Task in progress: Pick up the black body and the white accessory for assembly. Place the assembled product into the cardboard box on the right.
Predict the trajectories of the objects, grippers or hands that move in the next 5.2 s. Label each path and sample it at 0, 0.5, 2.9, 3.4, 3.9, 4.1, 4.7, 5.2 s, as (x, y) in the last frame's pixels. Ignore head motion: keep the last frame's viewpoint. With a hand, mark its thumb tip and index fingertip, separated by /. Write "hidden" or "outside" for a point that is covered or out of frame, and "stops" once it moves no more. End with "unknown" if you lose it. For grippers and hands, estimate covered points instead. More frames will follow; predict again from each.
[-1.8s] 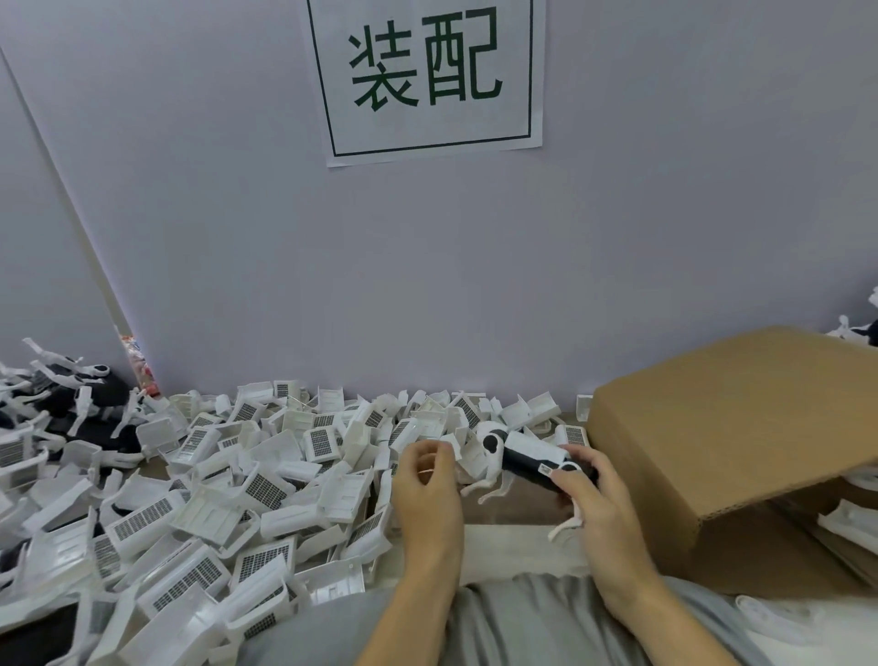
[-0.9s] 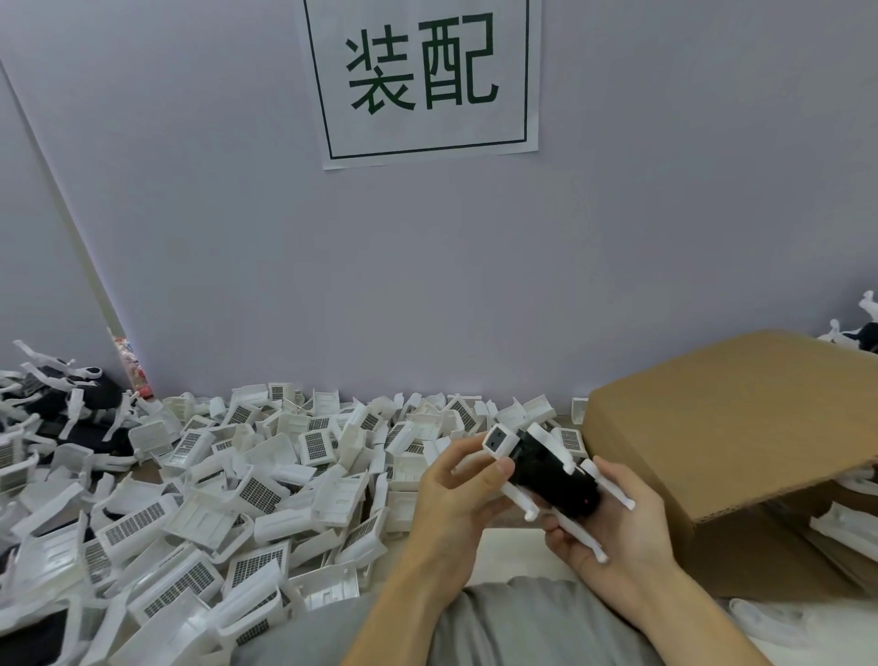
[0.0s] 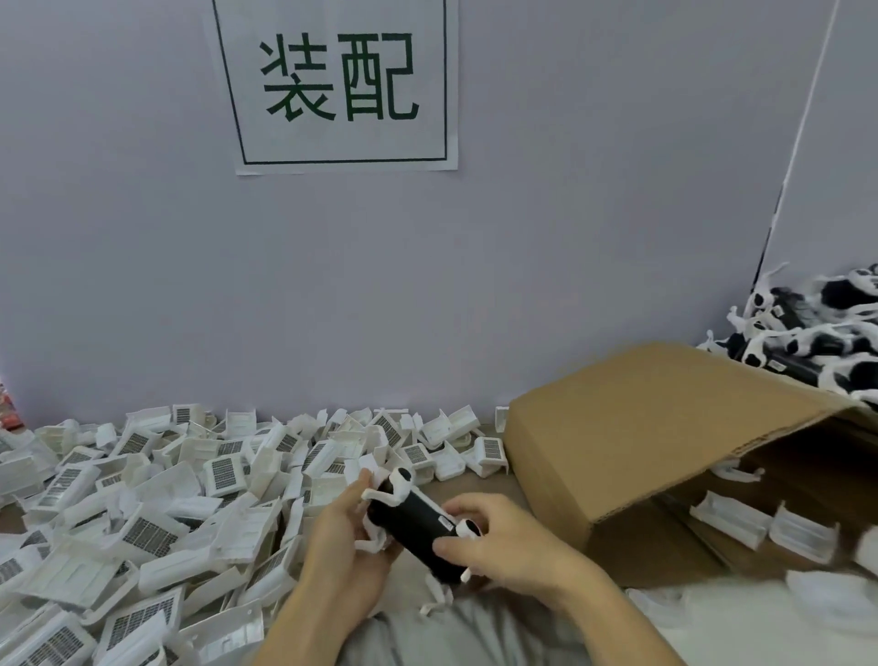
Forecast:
black toy robot dog with white legs: (416, 526) (463, 411) hidden hidden hidden hidden hidden hidden
black toy robot dog with white legs: hidden hidden outside (374, 480) (444, 524) (447, 515) (441, 496) (473, 494)
white plastic cover with grid panel: hidden hidden hidden hidden (368, 498) (354, 503) (371, 506) (323, 473)
left hand: (374, 473)/(394, 479) (372, 484)/(398, 493) (5, 506)/(18, 465) (333, 450)/(334, 453) (440, 504)/(395, 465) (429, 498)/(389, 466) (443, 525)/(417, 493) (401, 474)/(331, 452)
right hand: (434, 545)/(429, 527) (477, 424)/(453, 420) (464, 552)/(446, 553) (456, 502)/(434, 514) (452, 498)/(432, 511) (461, 491)/(446, 513) (459, 489)/(430, 507) (482, 479)/(474, 483)

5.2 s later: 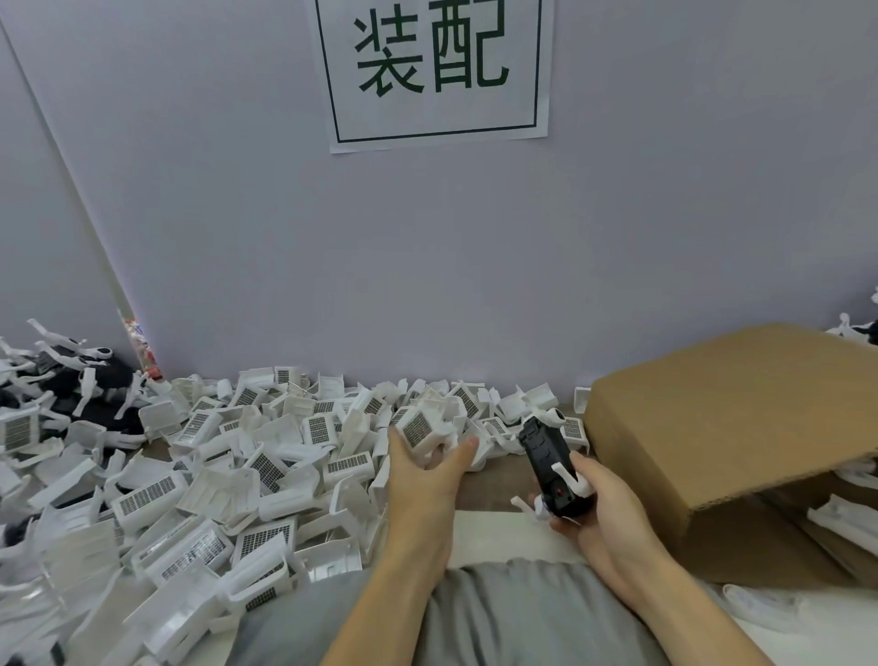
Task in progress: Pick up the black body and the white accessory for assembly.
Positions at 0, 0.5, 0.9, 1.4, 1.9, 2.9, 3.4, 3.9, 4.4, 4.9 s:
black toy robot dog with white legs: (554, 468) (529, 444) (489, 458) (506, 458) (495, 454) (531, 460) (439, 461) (460, 465) (469, 467) (473, 473)
white plastic cover with grid panel: (423, 428) (520, 502) stops
left hand: (485, 441)/(415, 417) (510, 447)/(531, 469) (492, 432)/(506, 430) (508, 439)/(522, 434) (500, 476)/(509, 455) (504, 483)/(520, 477) (412, 442)/(439, 431) (440, 423)/(481, 440) (452, 432)/(498, 452) (464, 435)/(509, 454)
right hand: (564, 455)/(556, 458) (512, 475)/(523, 444) (474, 509)/(497, 432) (484, 513)/(503, 470) (510, 492)/(516, 428) (501, 465)/(527, 430) (519, 477)/(518, 443) (504, 484)/(511, 481) (486, 513)/(490, 505) (488, 523)/(499, 514)

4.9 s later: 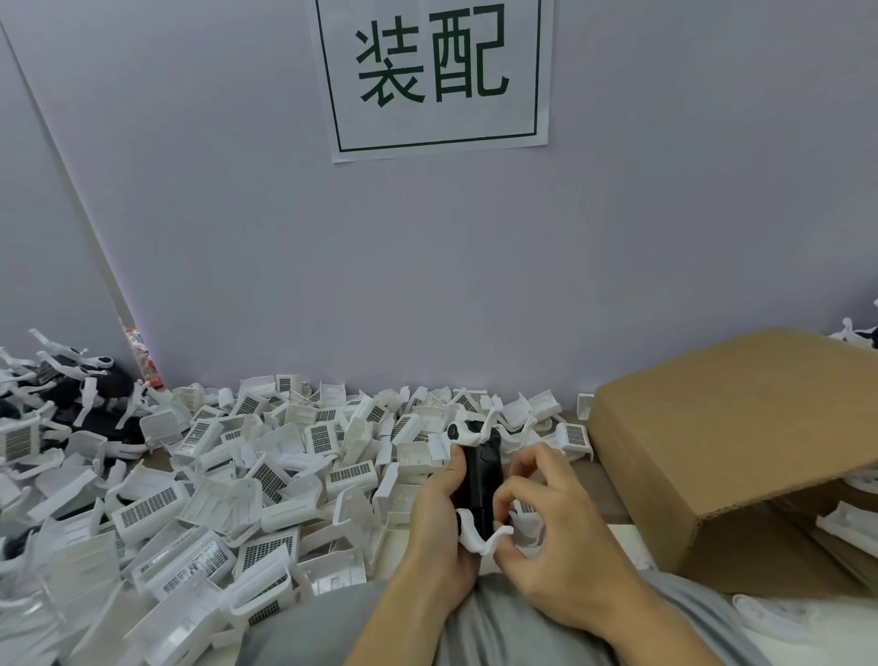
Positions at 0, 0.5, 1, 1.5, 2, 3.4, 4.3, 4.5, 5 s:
black toy robot dog with white legs: (477, 482) (475, 478) (477, 477) (477, 476) (476, 480) (466, 482) (494, 482) (493, 491) (499, 500)
white plastic cover with grid panel: (525, 519) (525, 519) (525, 519) (525, 519) (525, 519) (537, 512) (552, 435) (511, 462) (511, 465)
left hand: (468, 443)/(513, 462) (461, 444)/(506, 461) (464, 445)/(508, 464) (462, 446)/(503, 462) (463, 448)/(504, 466) (450, 453)/(479, 457) (491, 461)/(484, 454) (489, 448)/(518, 454) (492, 448)/(519, 454)
right hand: (494, 533)/(504, 524) (491, 528)/(497, 520) (490, 526)/(500, 523) (491, 527)/(498, 523) (488, 531)/(498, 527) (533, 524)/(517, 491) (542, 446)/(548, 409) (515, 500)/(487, 439) (524, 496)/(482, 449)

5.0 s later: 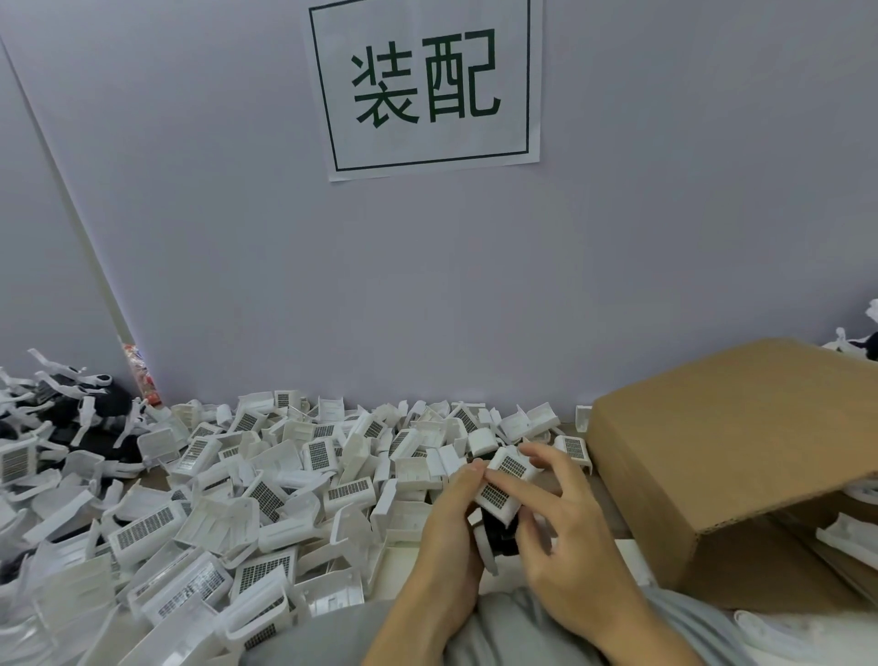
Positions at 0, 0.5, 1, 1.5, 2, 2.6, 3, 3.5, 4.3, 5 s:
black toy robot dog with white legs: (497, 516) (487, 486) (516, 492) (522, 493) (521, 495) (524, 506) (522, 513) (508, 504) (524, 484) (511, 484)
white plastic cover with grid panel: (503, 485) (513, 478) (576, 477) (544, 483) (539, 491) (523, 512) (524, 522) (506, 501) (522, 478) (509, 471)
left hand: (489, 464)/(516, 469) (499, 474)/(520, 474) (506, 499)/(482, 474) (513, 504)/(531, 472) (518, 501)/(535, 464) (518, 491)/(532, 473) (511, 486)/(532, 500) (497, 467)/(522, 489) (529, 495)/(542, 490) (528, 489)/(534, 489)
right hand: (521, 512)/(479, 466) (498, 497)/(510, 451) (553, 482)/(581, 444) (522, 493)/(545, 459) (517, 497)/(543, 459) (528, 479)/(506, 488) (528, 487)/(510, 501) (513, 489)/(490, 506) (532, 474)/(513, 486) (531, 481)/(513, 485)

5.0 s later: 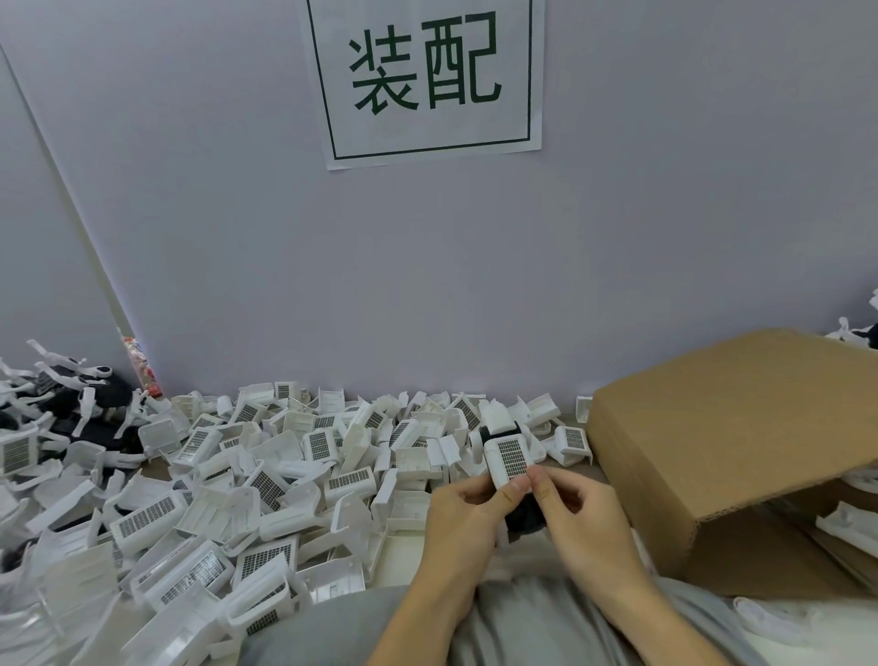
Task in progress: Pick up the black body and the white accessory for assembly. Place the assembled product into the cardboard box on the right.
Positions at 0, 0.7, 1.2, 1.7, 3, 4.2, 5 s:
black toy robot dog with white legs: (512, 472) (538, 450) (527, 470) (535, 478) (531, 482) hidden hidden
white plastic cover with grid panel: (509, 460) (534, 438) (531, 453) hidden hidden hidden hidden
left hand: (528, 478)/(534, 478) (474, 469)/(501, 480) (474, 454)/(474, 431) (505, 470)/(496, 439) (490, 462)/(486, 458) unknown
right hand: (531, 470)/(514, 474) (544, 463)/(557, 457) (563, 448)/(543, 469) (577, 458)/(549, 462) (540, 469)/(526, 497) unknown

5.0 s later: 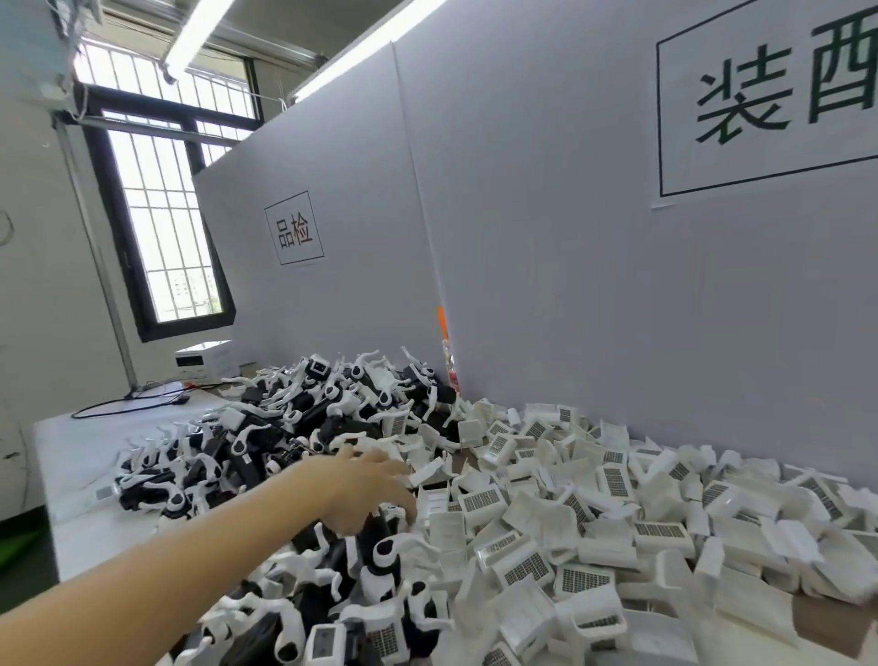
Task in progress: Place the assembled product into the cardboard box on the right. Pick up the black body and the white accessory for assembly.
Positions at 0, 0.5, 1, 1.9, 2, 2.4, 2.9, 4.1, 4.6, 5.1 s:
black toy robot dog with white legs: hidden hidden hidden outside outside outside outside (816, 579) outside outside

